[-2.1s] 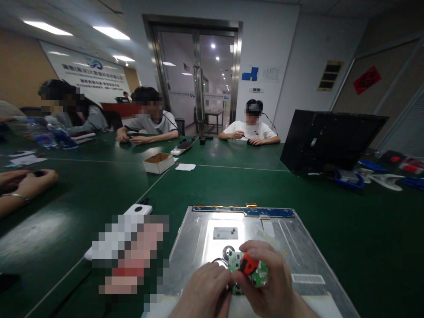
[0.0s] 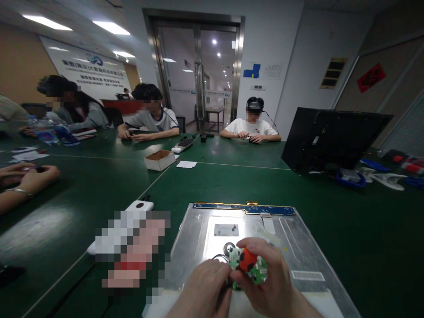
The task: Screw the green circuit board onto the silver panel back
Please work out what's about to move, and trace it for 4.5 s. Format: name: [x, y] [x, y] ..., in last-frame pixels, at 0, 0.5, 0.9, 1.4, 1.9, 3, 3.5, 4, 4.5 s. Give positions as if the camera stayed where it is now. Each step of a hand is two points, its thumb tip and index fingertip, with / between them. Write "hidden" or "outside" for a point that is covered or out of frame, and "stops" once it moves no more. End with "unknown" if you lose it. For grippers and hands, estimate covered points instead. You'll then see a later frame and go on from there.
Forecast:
right hand: [244, 271]/[247, 247] [247, 267]/[241, 242] [241, 267]/[237, 247] [246, 268]/[241, 246] stops

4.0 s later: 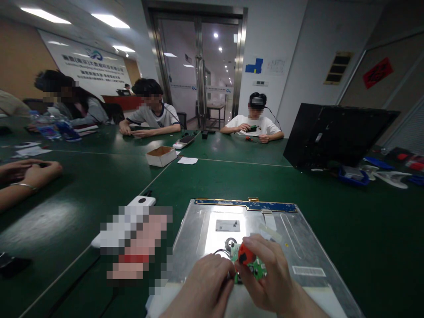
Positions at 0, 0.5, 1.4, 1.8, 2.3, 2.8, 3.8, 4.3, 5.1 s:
orange and black screwdriver: [245, 255] [245, 256] [246, 254] [246, 254] [246, 254] [248, 254] [249, 259] [258, 253] [278, 205]
left hand: [229, 281]/[236, 283] [228, 281]/[234, 282] [228, 282]/[235, 283] [229, 283]/[239, 281] [228, 283]/[238, 281] [228, 283]/[235, 283] [228, 283]/[234, 283] [223, 277]/[231, 277] [231, 225]/[231, 222]
right hand: [246, 263]/[242, 243] [245, 264]/[244, 241] [245, 264]/[244, 239] [245, 263]/[243, 240] [244, 264]/[245, 239] [247, 265]/[248, 242] [246, 267]/[249, 243] [251, 258]/[262, 241] [276, 199]/[288, 204]

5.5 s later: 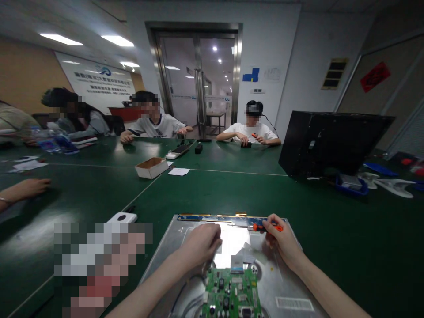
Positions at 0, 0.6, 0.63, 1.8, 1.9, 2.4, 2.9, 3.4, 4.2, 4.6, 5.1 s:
orange and black screwdriver: [264, 228] [268, 222] [268, 222] [266, 224] [265, 225] [265, 223] [271, 213] [277, 225] [276, 237] [270, 243] [269, 245]
left hand: [217, 242]/[217, 243] [248, 259]/[249, 264] [251, 262]/[251, 266] [251, 273]/[255, 278] [250, 274]/[255, 279] [252, 267]/[254, 278] [250, 265]/[254, 275] [251, 264]/[251, 275] [252, 269]/[254, 272] [255, 271]/[253, 271] [248, 269]/[251, 272]
right hand: [263, 220]/[270, 227] [268, 215]/[271, 223] [268, 215]/[271, 223] [265, 217]/[270, 225] [265, 217]/[270, 225] [264, 217]/[269, 225] [265, 214]/[273, 212] [266, 225]/[270, 220] [268, 236]/[268, 222] [263, 244]/[263, 225] [260, 247]/[263, 223]

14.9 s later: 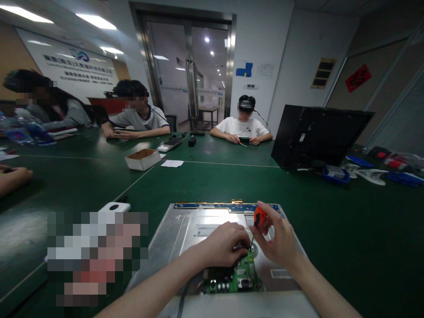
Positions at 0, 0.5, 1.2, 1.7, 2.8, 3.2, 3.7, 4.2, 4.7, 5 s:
left hand: [242, 254]/[251, 251] [245, 251]/[252, 249] [246, 249]/[251, 249] [247, 250]/[251, 249] [246, 247]/[251, 248] [249, 246]/[247, 248] [250, 243]/[246, 248] [248, 243]/[244, 251] stops

